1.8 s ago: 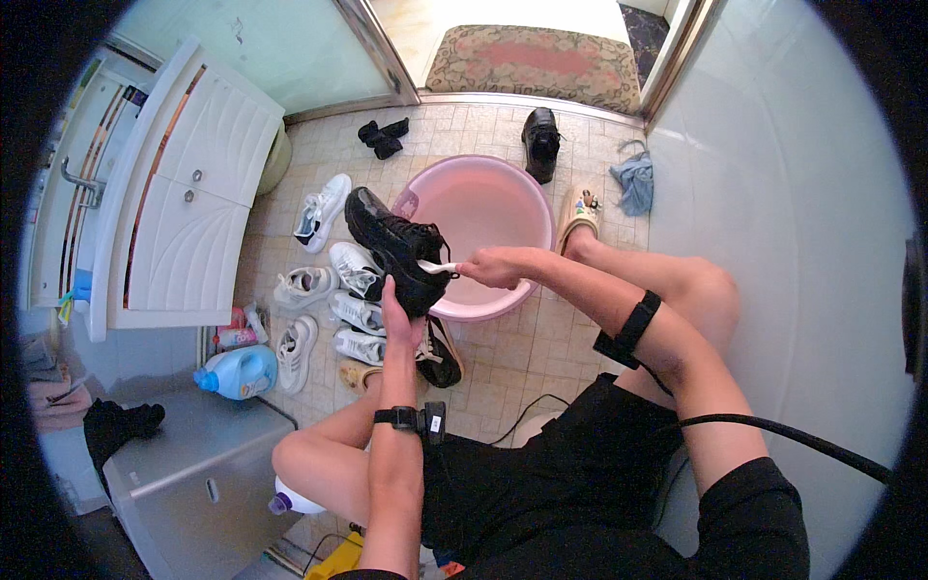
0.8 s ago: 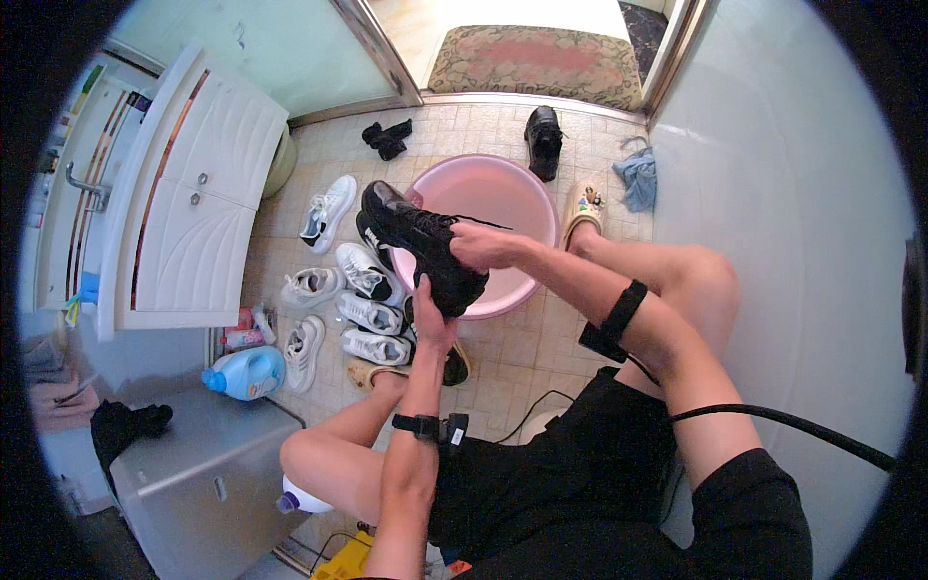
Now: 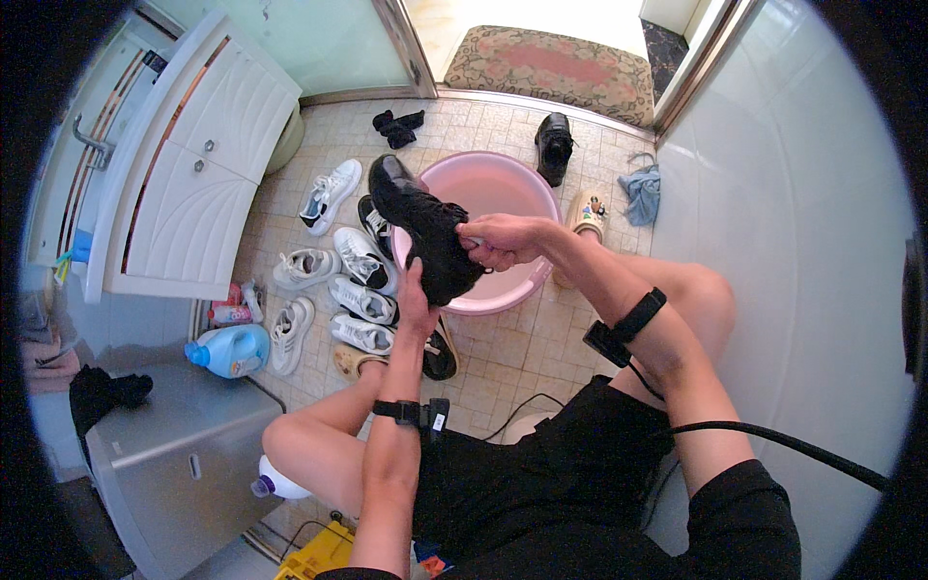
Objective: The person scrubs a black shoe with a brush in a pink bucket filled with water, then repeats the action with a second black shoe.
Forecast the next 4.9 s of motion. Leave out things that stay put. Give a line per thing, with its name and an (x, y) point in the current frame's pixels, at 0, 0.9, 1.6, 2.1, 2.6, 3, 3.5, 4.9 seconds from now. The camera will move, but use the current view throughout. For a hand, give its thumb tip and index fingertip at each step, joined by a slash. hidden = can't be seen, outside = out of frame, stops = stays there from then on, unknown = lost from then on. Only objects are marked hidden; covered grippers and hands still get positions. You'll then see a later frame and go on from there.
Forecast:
black athletic shoe: (426, 232) (451, 239) (470, 230) (488, 235) (503, 244) (479, 245) (435, 225) (429, 219)
white scrub brush: (471, 238) (516, 252) (523, 218) (514, 201) (515, 198) (542, 194) (535, 213) (514, 203)
left hand: (418, 259)/(431, 245) (447, 256)/(441, 253) (486, 263)/(457, 251) (507, 257)/(478, 257) (517, 266)/(498, 266) (501, 271)/(492, 264) (457, 254)/(443, 247) (419, 235)/(421, 228)
right hand: (456, 237)/(474, 249) (536, 258)/(556, 269) (542, 230)/(553, 250) (535, 217)/(541, 234) (536, 214)/(538, 231) (553, 210)/(551, 225) (543, 234)/(549, 244) (539, 220)/(542, 214)

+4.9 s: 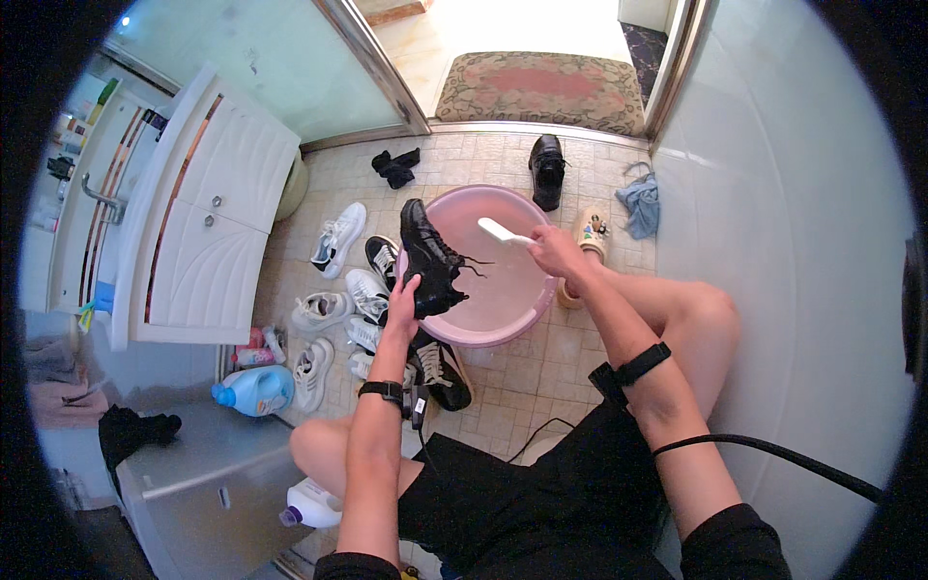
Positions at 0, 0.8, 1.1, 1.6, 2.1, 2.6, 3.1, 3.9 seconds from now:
black athletic shoe: (429, 258) (438, 249) (443, 247) (444, 240) (469, 233) (470, 230) (473, 224) (459, 231)
white scrub brush: (509, 235) (475, 270) (477, 252) (489, 249) (500, 254) (503, 249) (498, 253) (489, 260)
left hand: (420, 274)/(423, 266) (418, 269)/(443, 261) (420, 268)/(447, 259) (427, 260)/(451, 248) (450, 264)/(466, 259) (455, 257)/(462, 247) (458, 252)/(465, 240) (443, 258)/(449, 246)
right hand: (534, 248)/(538, 242) (503, 270)/(504, 273) (489, 259)/(490, 260) (493, 264)/(503, 280) (486, 252)/(477, 259) (499, 259)/(505, 261) (494, 249)/(484, 246) (487, 272)/(497, 285)

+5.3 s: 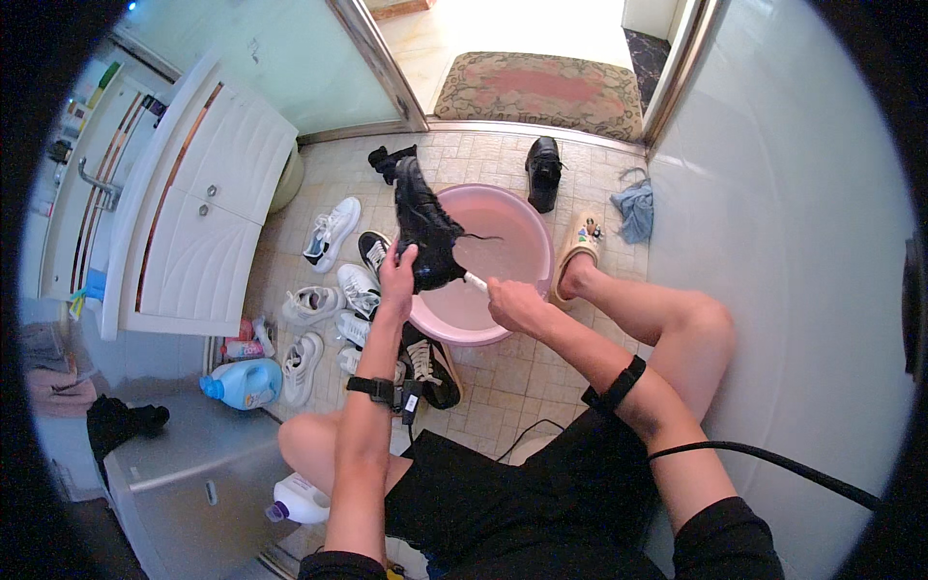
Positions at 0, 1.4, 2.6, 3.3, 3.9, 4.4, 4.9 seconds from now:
black athletic shoe: (426, 228) (442, 221) (440, 219) (458, 233) (466, 232) (463, 230) (458, 239)
white scrub brush: (476, 281) (518, 260) (494, 232) (492, 221) (505, 213) (489, 188) (473, 190)
left hand: (413, 247)/(412, 238) (442, 275)/(405, 241) (445, 270)/(420, 253) (462, 264)/(440, 257) (483, 274)/(453, 241) (467, 278)/(443, 254) (468, 277)/(444, 262)
right hand: (497, 298)/(500, 293) (534, 296)/(542, 291) (494, 271)/(497, 277) (489, 253)/(482, 253) (497, 245)/(493, 236) (488, 233)/(489, 216) (484, 235)/(485, 216)

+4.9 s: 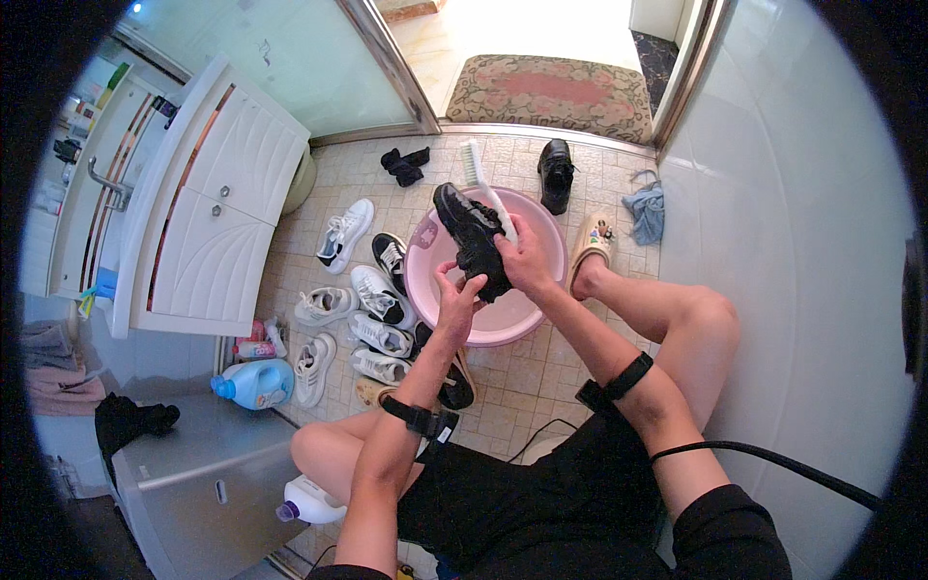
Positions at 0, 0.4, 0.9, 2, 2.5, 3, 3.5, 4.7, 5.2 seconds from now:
black athletic shoe: (474, 239) (478, 241) (481, 250) (434, 258) (454, 248) (469, 227) (471, 219) (451, 225) (442, 223)
white scrub brush: (489, 191) (490, 192) (494, 200) (507, 195) (510, 230) (528, 207) (529, 201) (507, 214) (497, 208)
left hand: (484, 277)/(460, 262) (484, 273)/(460, 263) (502, 306)/(467, 246) (438, 284)/(426, 272) (445, 282)/(440, 265) (474, 289)/(444, 247) (471, 286)/(432, 243) (455, 279)/(450, 266) (441, 274)/(441, 260)
right hand: (500, 235)/(501, 217) (500, 236)/(501, 218) (497, 240)/(499, 229) (492, 231)/(496, 239) (487, 249)/(477, 252) (500, 238)/(485, 231) (499, 232)/(491, 219) (486, 237)/(476, 229) (479, 240)/(471, 227)

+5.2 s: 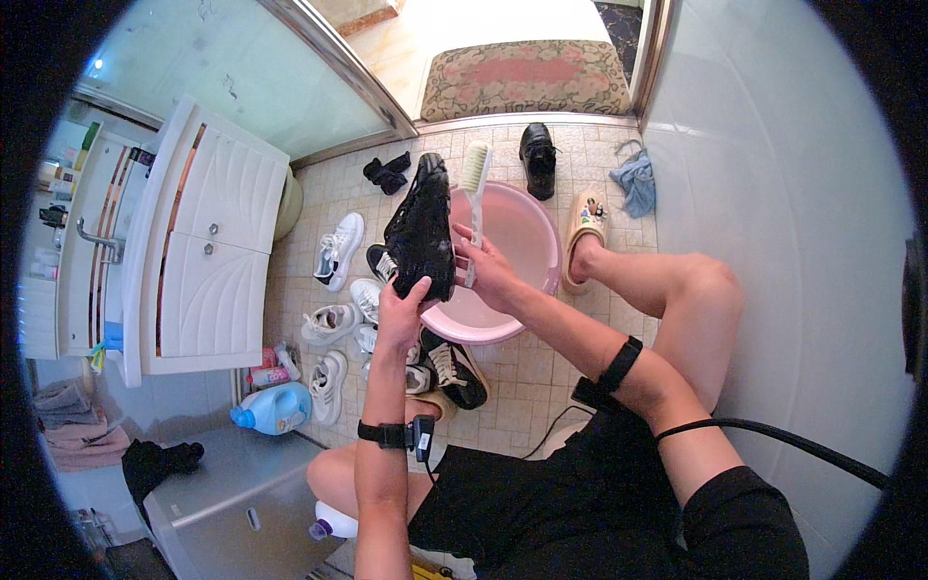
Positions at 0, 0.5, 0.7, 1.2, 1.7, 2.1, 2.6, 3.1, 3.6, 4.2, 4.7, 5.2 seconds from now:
black athletic shoe: (422, 228) (423, 233) (428, 227) (460, 177) (489, 145) stops
white scrub brush: (476, 203) (509, 226) (503, 235) (490, 274) (490, 297) (496, 306) (489, 309) (494, 279) (488, 258) (495, 266) (482, 249) (472, 232)
black sneaker with white laces: (455, 371) (455, 371) (455, 371) (455, 371) (455, 371) (455, 371) (455, 371) (455, 371) (455, 371) (455, 350) (461, 347) (445, 366)
left hand: (429, 279)/(427, 264) (431, 277)/(427, 266) (438, 265)/(433, 254) (471, 202)/(465, 200) (494, 159)/(482, 155) (496, 174)/(483, 166) (486, 157)/(472, 155) (398, 264)/(397, 262) (451, 329)/(454, 330) (447, 373)/(464, 379) (458, 364)/(471, 362) (433, 380)/(442, 375)
right hand: (462, 239)/(453, 227) (496, 248)/(490, 253) (493, 259)/(488, 265) (479, 283)/(469, 289) (471, 308)/(467, 310) (476, 316)/(471, 318) (471, 323)/(467, 326) (491, 290)/(485, 300) (493, 270)/(489, 284) (502, 292)/(502, 299) (502, 268)/(504, 277) (488, 254)/(493, 265)

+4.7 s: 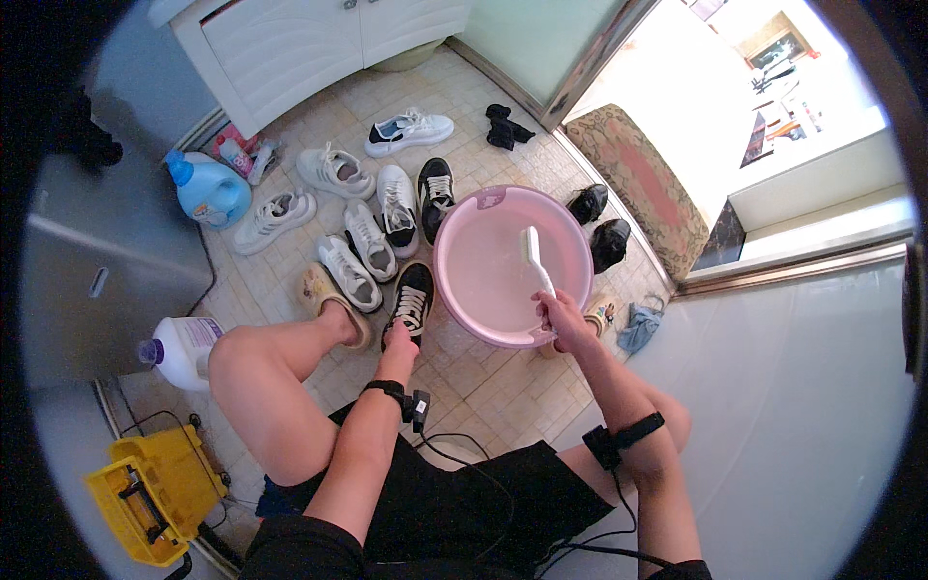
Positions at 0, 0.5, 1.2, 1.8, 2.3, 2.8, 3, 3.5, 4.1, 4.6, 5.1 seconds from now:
white scrub brush: (538, 264) (545, 246) (552, 261) (566, 263) (527, 241) (499, 248) (495, 251) (488, 253) stops
black sneaker with white laces: (410, 304) (396, 311) (491, 252) (513, 261) (513, 262) (506, 273) (504, 276) (501, 276) stops
left hand: (392, 315)/(398, 322) (369, 310)/(376, 313) (462, 244)/(467, 249) (499, 259)/(491, 266) (504, 276)/(497, 256) (480, 303)/(489, 257) (475, 304)/(484, 263) (476, 295)/(481, 269) stops
right hand: (537, 292)/(530, 298) (539, 272)/(530, 282) (547, 282)/(531, 287) (537, 280)/(539, 286) (525, 267)/(533, 258) (494, 272)/(503, 260) (491, 275)/(500, 263) (489, 282)/(500, 264) stops

